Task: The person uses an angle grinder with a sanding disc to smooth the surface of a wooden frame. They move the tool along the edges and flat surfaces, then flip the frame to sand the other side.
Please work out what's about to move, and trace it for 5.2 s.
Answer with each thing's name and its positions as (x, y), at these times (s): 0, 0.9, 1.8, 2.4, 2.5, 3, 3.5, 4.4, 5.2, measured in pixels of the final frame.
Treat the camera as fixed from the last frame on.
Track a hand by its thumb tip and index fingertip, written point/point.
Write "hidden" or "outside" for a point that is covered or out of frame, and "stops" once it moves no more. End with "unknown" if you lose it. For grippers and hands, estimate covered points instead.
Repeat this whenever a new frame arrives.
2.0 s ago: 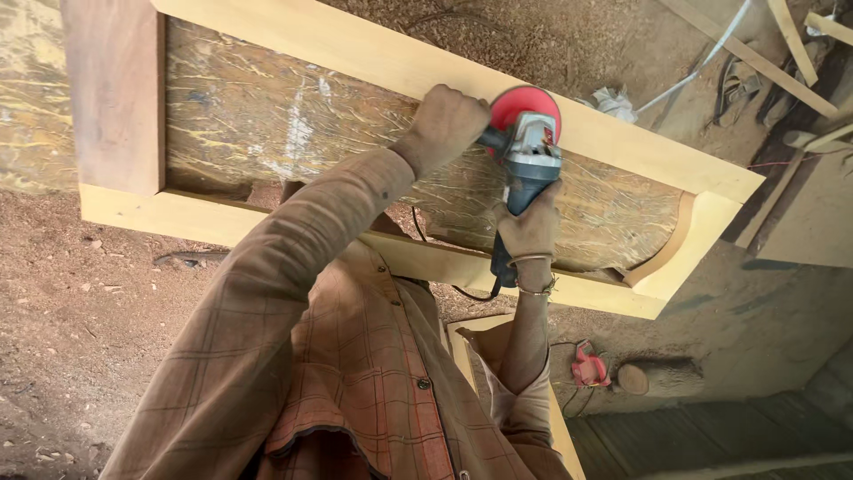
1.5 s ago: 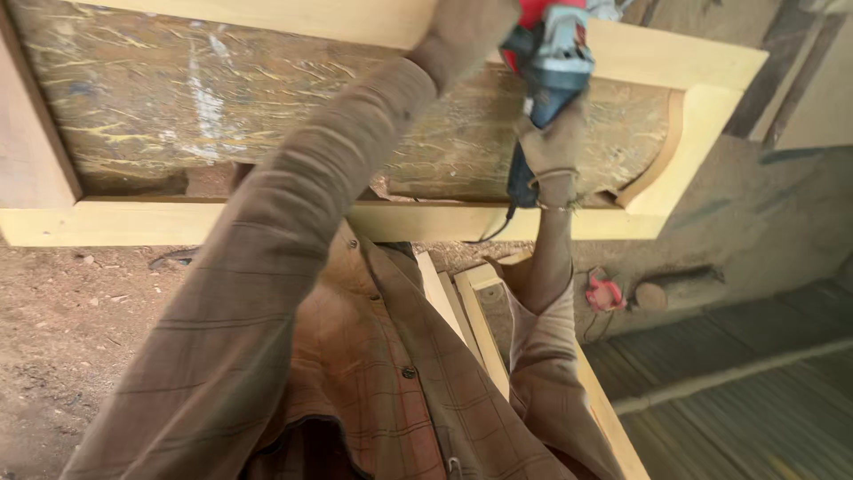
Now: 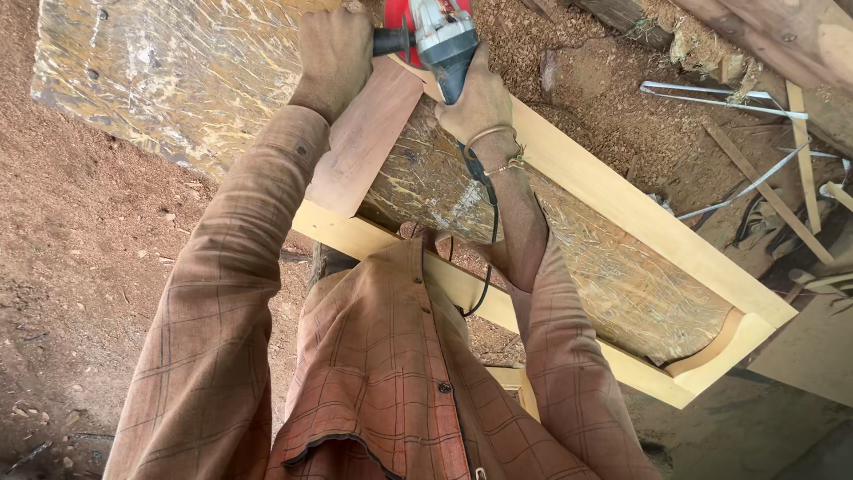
angle grinder with red sanding disc: (448, 47) (422, 52) (622, 255) (550, 131) (526, 104) (483, 77) (669, 317) outside outside
wooden frame with arched end: (526, 229) (526, 229) (526, 229) (526, 229) (526, 229) (526, 229) (526, 229) (553, 304) (509, 391)
left hand: (354, 37)/(354, 27) (335, 49)/(336, 37) (603, 210)/(595, 213) (489, 97)/(488, 100) (458, 77)/(457, 78) (401, 67)/(397, 68) (617, 259)/(655, 239) (502, 377)/(526, 342) (468, 442)/(475, 370)
right hand: (442, 102)/(484, 39) (425, 107)/(458, 43) (586, 276)/(634, 264) (528, 170)/(574, 141) (506, 153)/(549, 118) (466, 137)/(503, 96) (640, 324)/(677, 320) outside outside

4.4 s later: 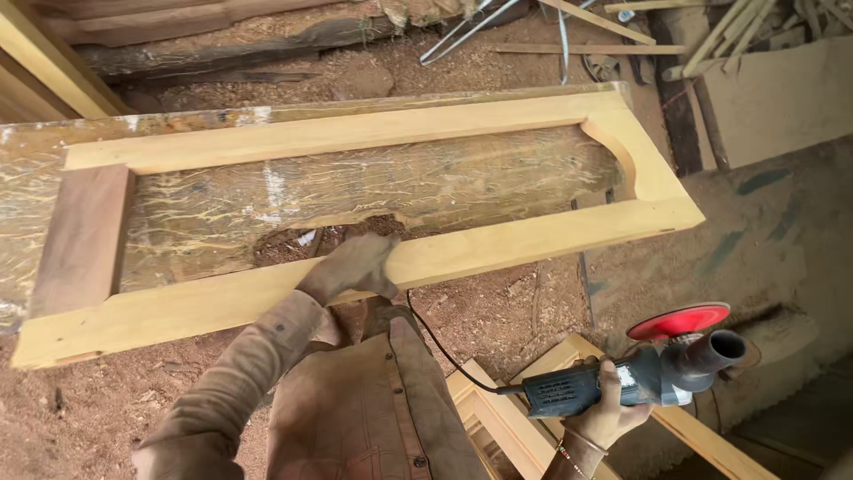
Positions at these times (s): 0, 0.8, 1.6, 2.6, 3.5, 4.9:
angle grinder with red sanding disc: (646, 377) outside (678, 447) (595, 382) (586, 330) (558, 225)
wooden frame with arched end: (367, 200) (374, 293) (374, 286) hidden (323, 131) (298, 158)
left hand: (387, 295)/(388, 252) (333, 345)/(328, 295) (316, 317)/(301, 295) unknown
right hand: (606, 366)/(638, 359) outside (652, 415)/(667, 434) (581, 361)/(581, 364) (559, 309)/(579, 314) (533, 234)/(558, 233)

